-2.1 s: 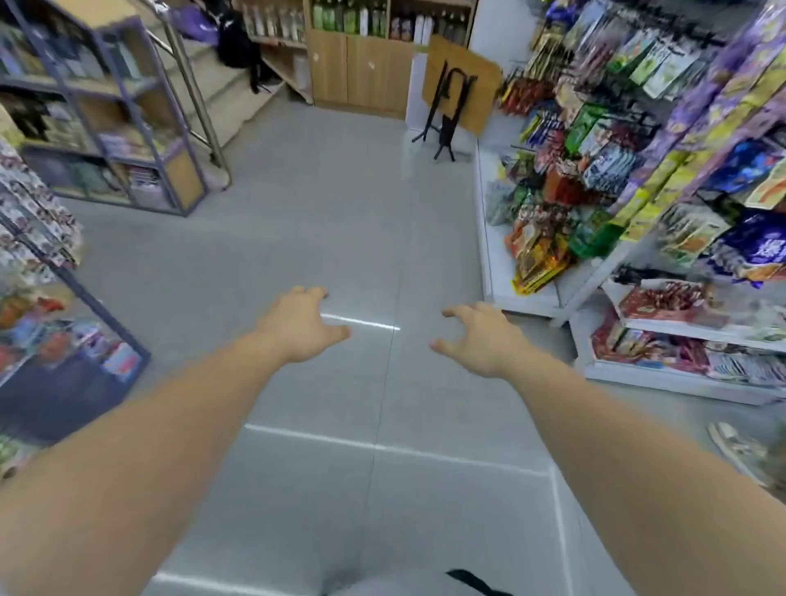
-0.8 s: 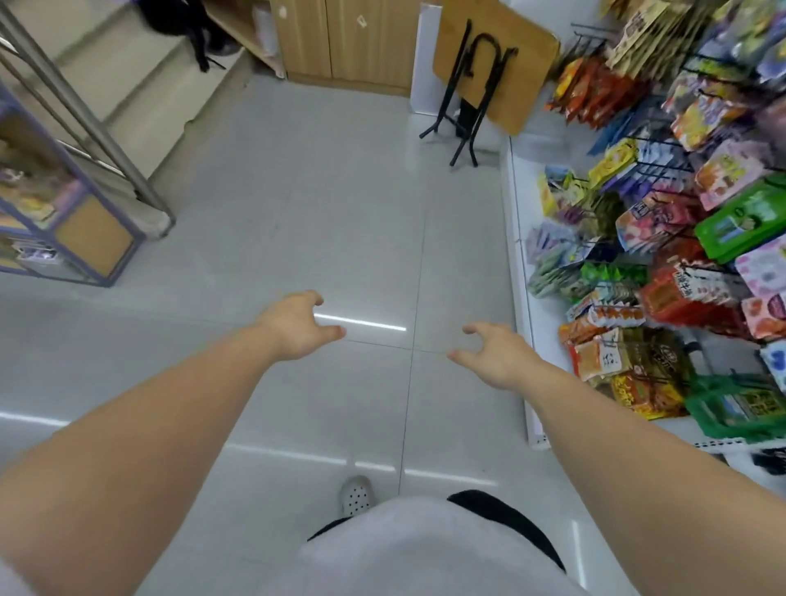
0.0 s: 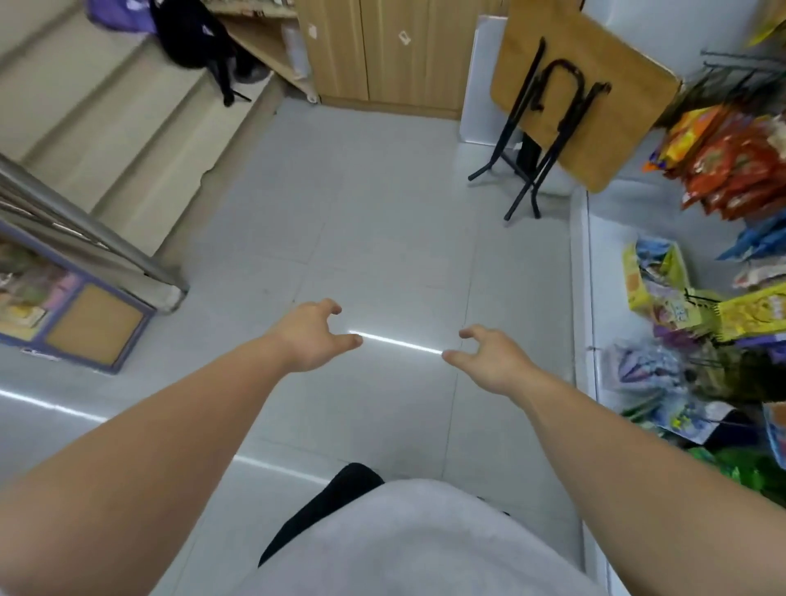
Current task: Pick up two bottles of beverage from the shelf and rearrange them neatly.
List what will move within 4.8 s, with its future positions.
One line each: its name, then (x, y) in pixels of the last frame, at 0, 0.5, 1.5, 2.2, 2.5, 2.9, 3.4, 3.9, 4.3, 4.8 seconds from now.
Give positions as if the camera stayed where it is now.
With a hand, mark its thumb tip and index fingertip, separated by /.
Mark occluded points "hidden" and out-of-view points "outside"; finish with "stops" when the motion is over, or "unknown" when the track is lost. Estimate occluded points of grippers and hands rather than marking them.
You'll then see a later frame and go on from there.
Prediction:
left hand: (361, 337)/(337, 309) (354, 158)/(340, 156) outside/(361, 12) outside outside outside outside outside outside outside
right hand: (443, 351)/(461, 334) (418, 167)/(435, 170) (419, 2)/(426, 12) outside outside outside outside outside outside outside

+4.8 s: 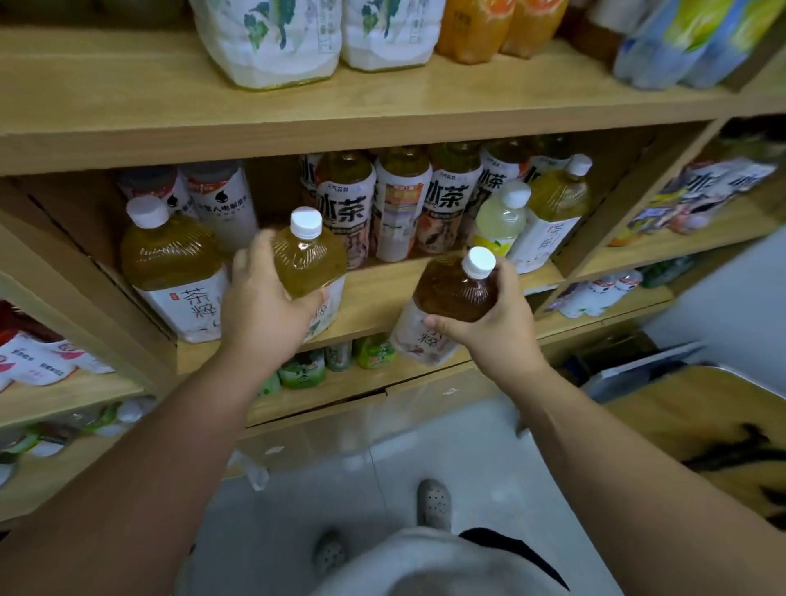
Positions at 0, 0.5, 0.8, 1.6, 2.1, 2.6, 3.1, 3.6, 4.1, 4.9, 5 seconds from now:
large yellow-green tea bottle: (307, 273) (493, 311) (648, 329) (729, 251) (739, 218) (725, 218) (735, 214) (730, 220) (732, 214) outside outside
large brown tea bottle: (447, 307) (607, 334) (755, 363) outside outside outside outside (781, 169) outside outside outside
left hand: (324, 292)/(276, 233) (540, 331)/(524, 256) (727, 352)/(726, 278) outside/(783, 200) outside outside outside outside outside outside outside
right hand: (426, 320)/(469, 261) (603, 345)/(647, 296) (758, 371)/outside outside outside outside (759, 214)/outside (768, 205)/(785, 165) (750, 223)/outside outside outside

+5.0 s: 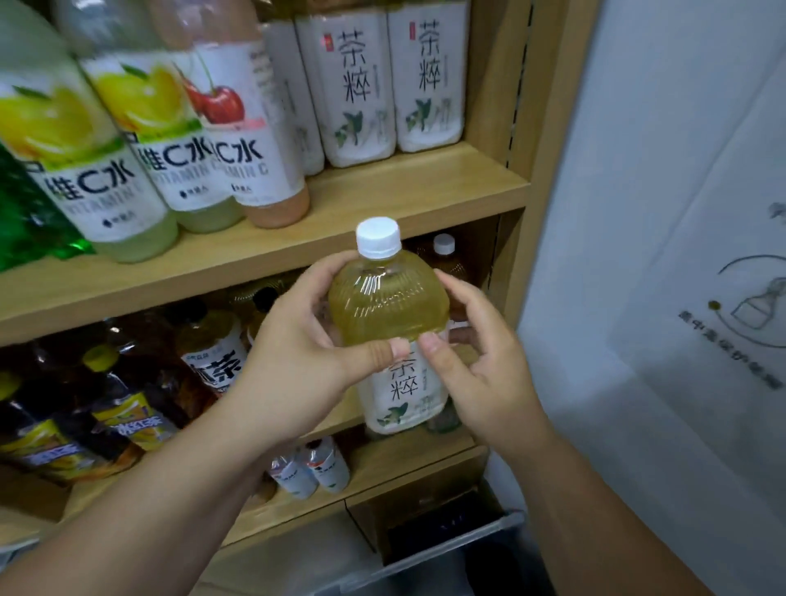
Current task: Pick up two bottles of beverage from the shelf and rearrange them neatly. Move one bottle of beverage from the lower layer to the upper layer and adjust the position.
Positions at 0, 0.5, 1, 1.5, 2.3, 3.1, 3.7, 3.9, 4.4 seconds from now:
large yellow-green tea bottle: (391, 329) (438, 71) (441, 51) (443, 52) (448, 27) hidden hidden hidden hidden
left hand: (408, 357)/(381, 265) (450, 82)/outside (440, 59)/outside (426, 119)/(385, 13) (412, 123)/(374, 44) outside outside outside outside
right hand: (423, 329)/(435, 270) (456, 128)/(521, 6) (458, 104)/outside (455, 151)/(467, 50) (428, 162)/(454, 96) outside outside outside outside

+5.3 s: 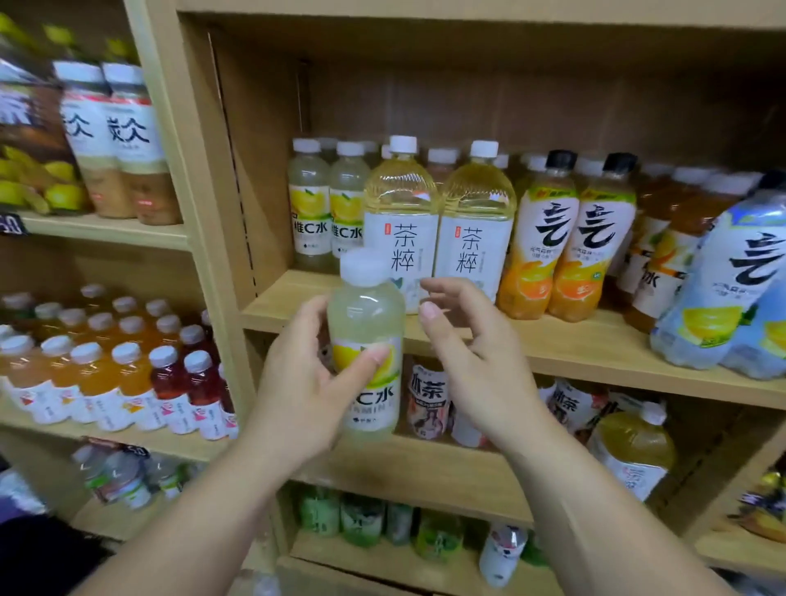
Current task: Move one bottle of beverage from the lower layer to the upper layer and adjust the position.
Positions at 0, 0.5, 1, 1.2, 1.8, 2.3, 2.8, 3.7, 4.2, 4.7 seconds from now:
lemon vitamin C water bottle: (366, 344) (299, 237) (304, 222) (307, 214) (304, 210) (302, 201) (302, 201) (302, 201) hidden hidden
large yellow-green tea bottle: (400, 227) (400, 227) (400, 227) (400, 227) (400, 227) (401, 230) (393, 231) (378, 230) (647, 286) outside
large yellow-green tea bottle: (474, 227) (474, 227) (474, 227) (474, 227) (474, 227) (467, 235) (474, 236) (527, 272) outside outside
left hand: (383, 345)/(356, 296) (311, 218)/(290, 198) (326, 269)/(282, 221) (327, 257)/(288, 216) (322, 243)/(285, 211) (414, 213)/(388, 147) (406, 220)/(364, 168) (389, 233)/(355, 165) (675, 299)/(661, 196) outside
right hand: (425, 307)/(420, 285) (401, 331)/(410, 327) (401, 307)/(417, 275) (405, 308)/(422, 275) (410, 299)/(426, 270) (453, 232)/(461, 162) (454, 257)/(459, 189) (501, 271)/(596, 150) outside outside

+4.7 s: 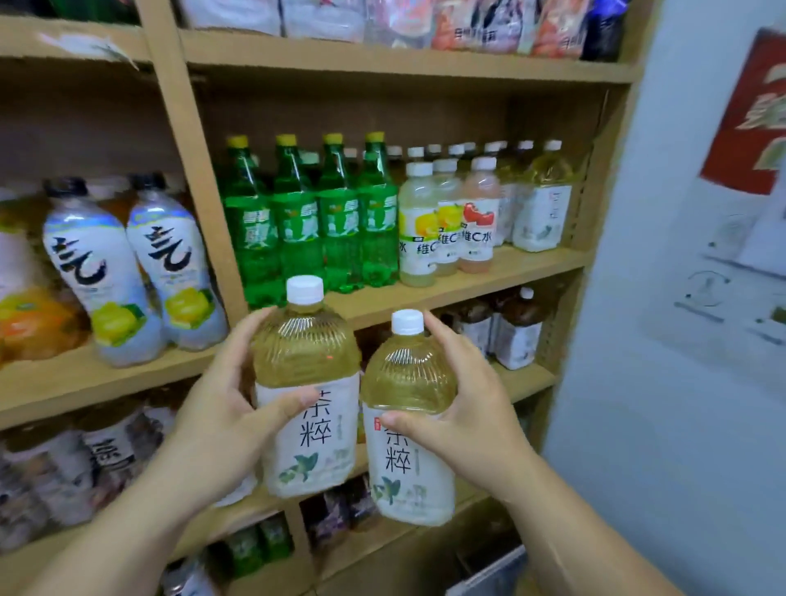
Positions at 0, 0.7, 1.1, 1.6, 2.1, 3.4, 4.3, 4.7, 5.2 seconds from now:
large yellow-green tea bottle: (307, 391) (420, 307) (437, 238) (459, 223) (472, 222) (461, 226) (528, 210) (533, 204) (533, 204)
large yellow-green tea bottle: (409, 420) (519, 307) (556, 218) (544, 204) (551, 201) (575, 170) stops
pink cherry vitamin C water bottle: (478, 215) (478, 215) (478, 215) (478, 215) (478, 215) (482, 218) (557, 239) (563, 221) (533, 226)
left hand: (318, 393)/(288, 312) (428, 303)/(406, 252) (440, 241)/(420, 192) (460, 226)/(413, 180) (466, 222)/(418, 175) (442, 231)/(407, 180) (521, 207)/(472, 166) (505, 197)/(464, 171) (433, 175)/(394, 167)
right hand: (374, 419)/(419, 307) (498, 317)/(536, 247) (543, 220)/(583, 162) (522, 207)/(546, 161) (522, 234)/(542, 191) (473, 212)/(477, 177) (548, 226)/(552, 190) (556, 204)/(571, 165) (528, 208)/(533, 168)

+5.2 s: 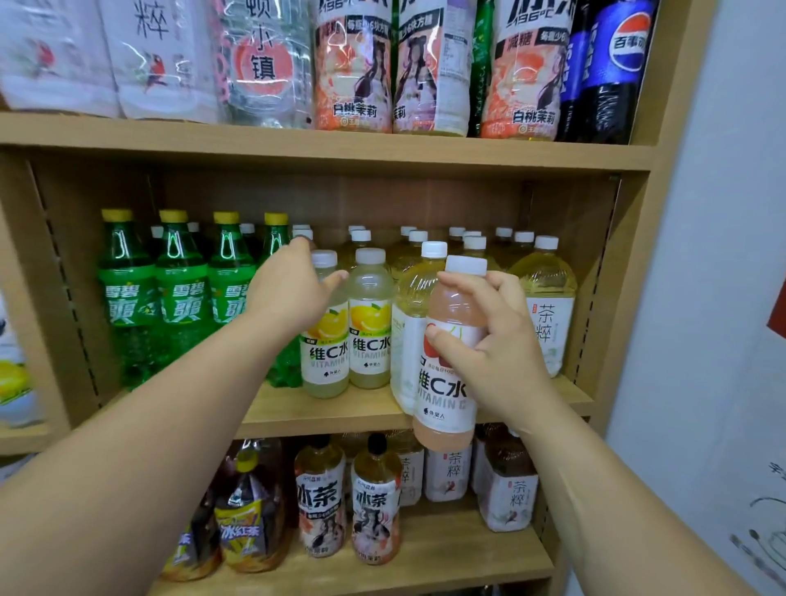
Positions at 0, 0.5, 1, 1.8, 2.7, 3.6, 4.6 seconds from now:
pink cherry vitamin C water bottle: (451, 354) (390, 357) (104, 429) outside outside outside outside
lemon vitamin C water bottle: (324, 327) (272, 325) outside outside outside outside outside
left hand: (343, 267)/(304, 251) (264, 249)/(239, 219) outside outside outside outside outside
right hand: (432, 330)/(437, 277) (361, 338)/(361, 280) (58, 409)/(30, 353) outside outside outside outside

